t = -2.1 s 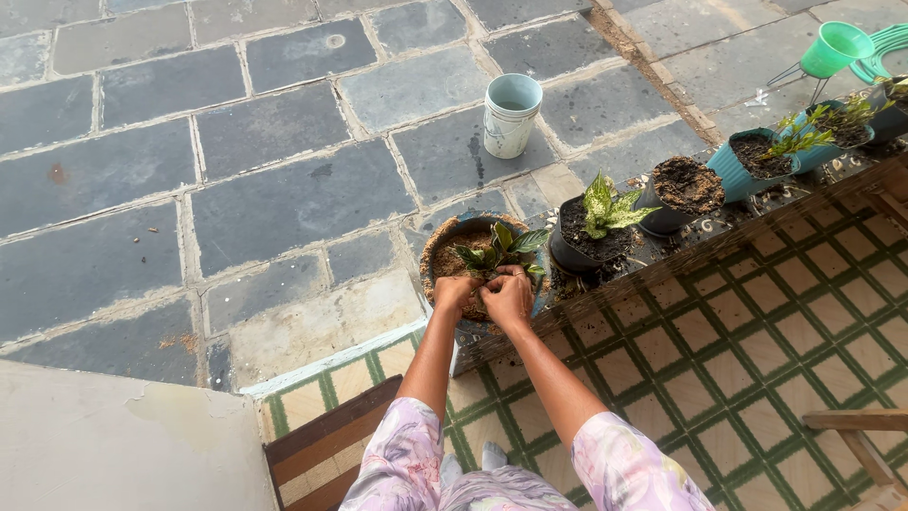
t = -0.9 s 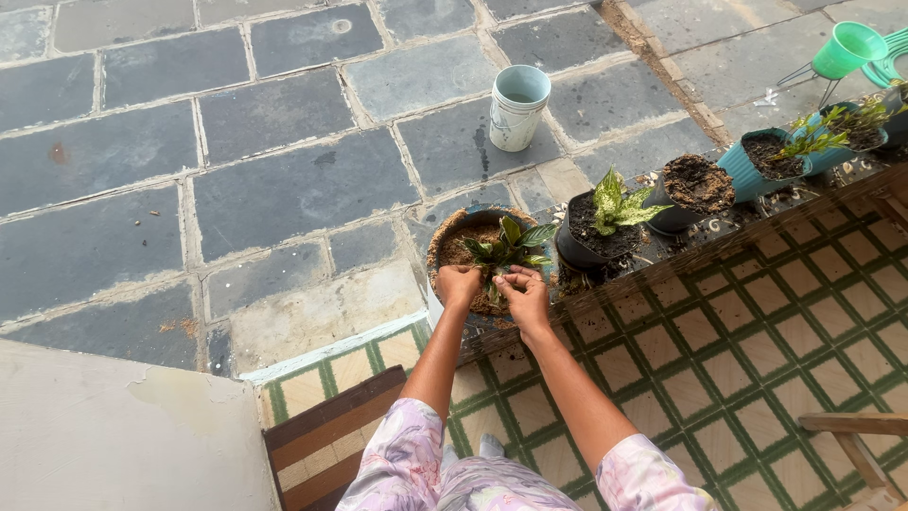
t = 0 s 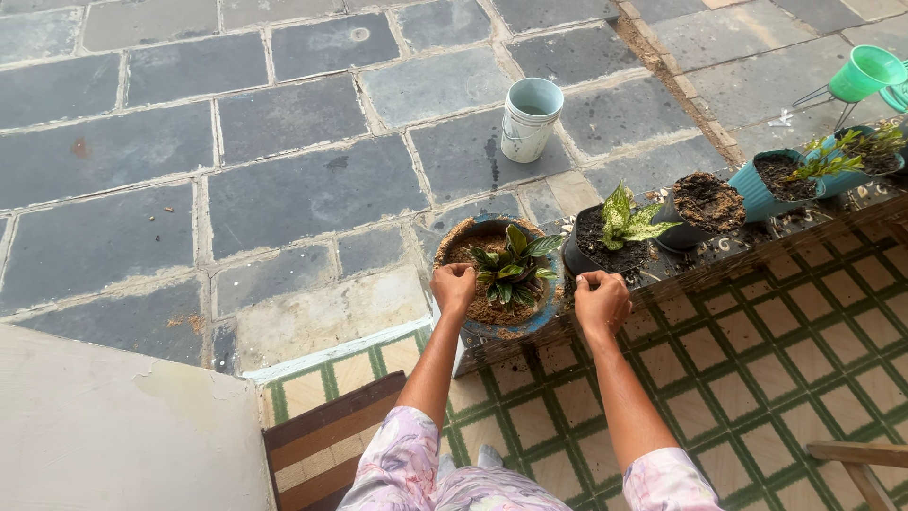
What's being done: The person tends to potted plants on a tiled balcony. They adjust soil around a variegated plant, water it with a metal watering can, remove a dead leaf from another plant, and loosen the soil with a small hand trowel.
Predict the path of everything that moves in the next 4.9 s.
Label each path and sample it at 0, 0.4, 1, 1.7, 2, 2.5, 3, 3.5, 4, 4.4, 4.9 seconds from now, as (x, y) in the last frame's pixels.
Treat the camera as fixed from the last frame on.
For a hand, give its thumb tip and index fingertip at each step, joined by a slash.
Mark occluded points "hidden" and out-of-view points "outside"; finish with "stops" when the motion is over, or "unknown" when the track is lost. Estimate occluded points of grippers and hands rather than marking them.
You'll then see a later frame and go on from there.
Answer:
left hand: (468, 270)/(469, 268) (473, 256)/(472, 264) (468, 257)/(471, 258) (477, 260)/(474, 263) (471, 263)/(469, 261) (465, 261)/(471, 259) (460, 250)/(471, 258) (462, 257)/(467, 259) (463, 263)/(466, 258) (474, 260)/(474, 257) (476, 255)/(475, 254)
right hand: (582, 278)/(584, 281) (479, 251)/(480, 231) (493, 251)/(489, 271) (484, 270)/(483, 266) (486, 269)/(487, 267) (485, 269)/(485, 267) (485, 272)/(482, 267) (490, 264)/(486, 249) (484, 262)/(487, 261) stops

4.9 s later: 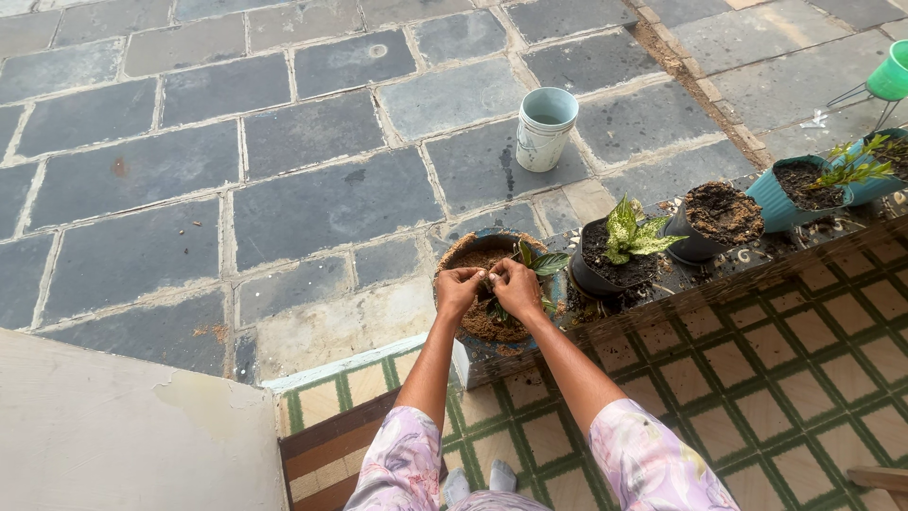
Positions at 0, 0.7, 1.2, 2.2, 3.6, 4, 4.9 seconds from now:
withered yellow-green leaf: (487, 275) (482, 279) (480, 274) (478, 276) (487, 262) (568, 319) hidden
left hand: (482, 272)/(480, 271) (478, 281)/(476, 275) (482, 282)/(477, 279) (480, 285)/(478, 286) (469, 269)/(468, 273) (469, 255)/(467, 262) (492, 273)/(490, 269)
right hand: (493, 277)/(494, 274) (487, 286)/(491, 281) (491, 281)/(492, 278) (492, 281)/(492, 279) (501, 259)/(499, 263) (575, 304)/(582, 307) (495, 268)/(490, 260)

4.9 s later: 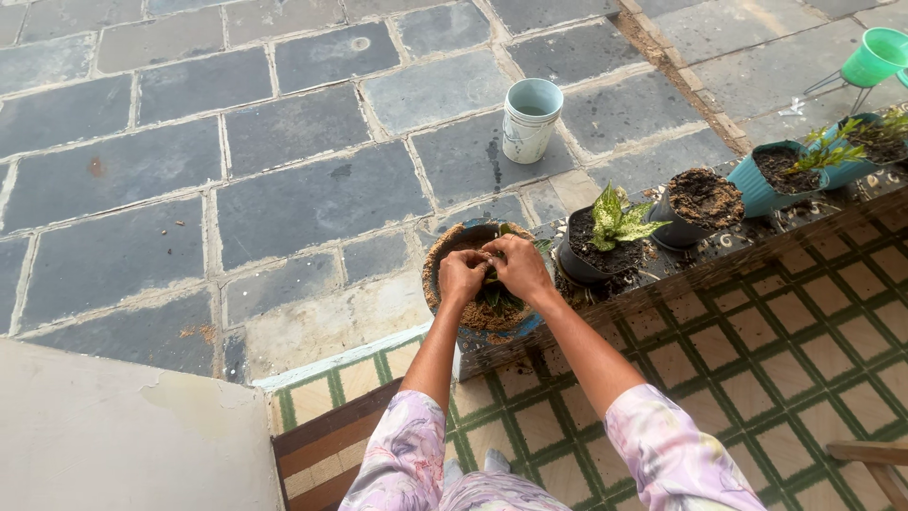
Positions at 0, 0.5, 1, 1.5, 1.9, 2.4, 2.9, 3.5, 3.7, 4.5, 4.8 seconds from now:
left hand: (486, 263)/(484, 259) (484, 267)/(487, 259) (490, 264)/(488, 258) (485, 258)/(487, 249) (497, 240)/(493, 239) (491, 242)/(489, 240) (460, 271)/(455, 262) (492, 308)/(487, 309) (490, 301)/(481, 304) (487, 305)/(478, 308) (487, 303)/(473, 305)
right hand: (490, 258)/(485, 250) (495, 257)/(497, 256) (491, 244)/(490, 245) (579, 291)/(575, 294) (597, 336)/(600, 337) (592, 333)/(591, 326) (505, 315)/(498, 304) (505, 293)/(502, 289) stops

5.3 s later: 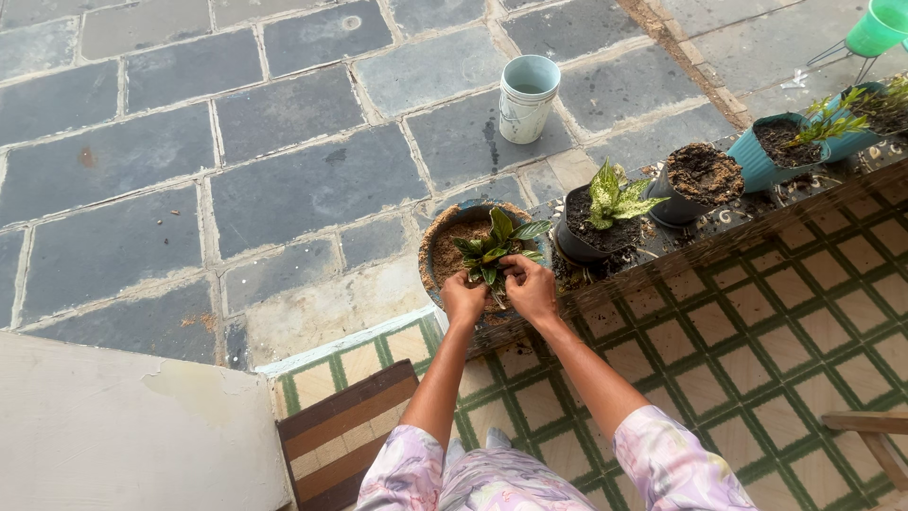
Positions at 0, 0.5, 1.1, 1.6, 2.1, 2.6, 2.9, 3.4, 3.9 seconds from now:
left hand: (484, 285)/(468, 275) (488, 288)/(486, 288) (469, 287)/(468, 278) (466, 285)/(464, 284) (470, 286)/(471, 292) (473, 287)/(468, 289) (471, 288)/(468, 290) (466, 292)/(468, 297) (483, 304)/(478, 299)
right hand: (510, 276)/(504, 263) (509, 301)/(511, 294) (567, 303)/(564, 299) (476, 277)/(467, 274) (480, 284)/(477, 282) (483, 280)/(481, 280) (482, 282)/(479, 283) (484, 284)/(480, 284) (487, 303)/(483, 299)

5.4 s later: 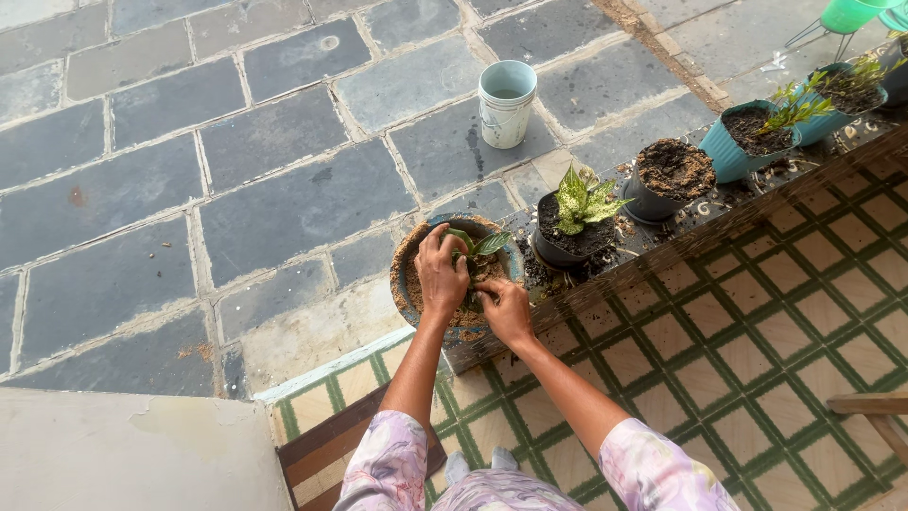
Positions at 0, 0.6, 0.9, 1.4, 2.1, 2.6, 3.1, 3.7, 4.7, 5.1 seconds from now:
left hand: (462, 257)/(463, 251) (477, 296)/(467, 249) (465, 289)/(468, 247) (465, 290)/(468, 248) (458, 292)/(462, 249) (467, 291)/(458, 250) (469, 291)/(453, 254) (464, 290)/(452, 255) (475, 289)/(469, 252) (461, 282)/(446, 254)
right hand: (482, 294)/(477, 287) (484, 300)/(473, 296) (492, 264)/(487, 247) (491, 266)/(486, 262) (499, 266)/(492, 265) (521, 272)/(514, 263) (542, 309)/(540, 306) (471, 268)/(471, 265) (548, 277)/(544, 275) (549, 303)/(555, 305)

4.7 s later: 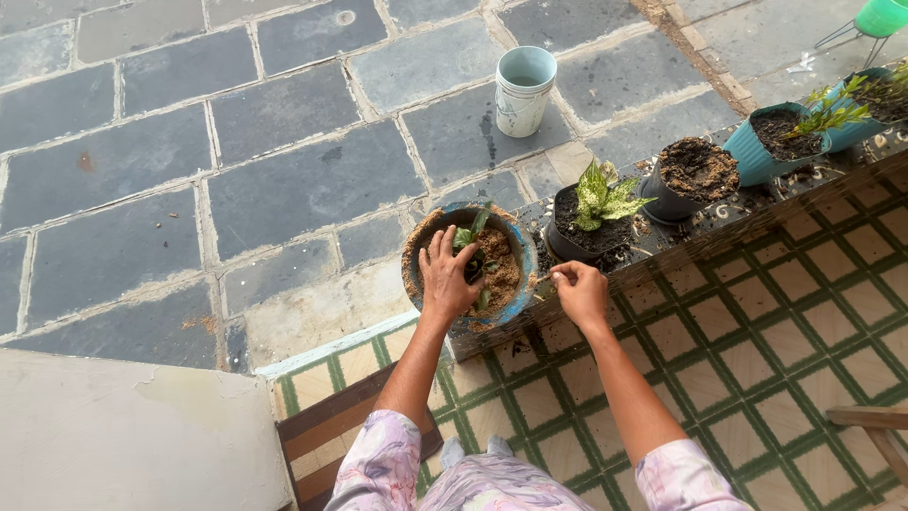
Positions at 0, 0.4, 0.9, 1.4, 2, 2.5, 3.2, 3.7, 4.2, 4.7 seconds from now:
hand cultivator with orange handle: hidden hidden hidden outside outside outside outside outside outside (890, 276)
left hand: (482, 284)/(478, 246) (469, 277)/(456, 247) (452, 296)/(446, 271) (455, 300)/(455, 285) (659, 353)/(660, 343) outside outside outside outside outside
right hand: (557, 276)/(553, 273) (557, 302)/(562, 304) (546, 298)/(546, 295) (504, 291)/(505, 287) (662, 354)/(662, 345) outside outside outside outside outside

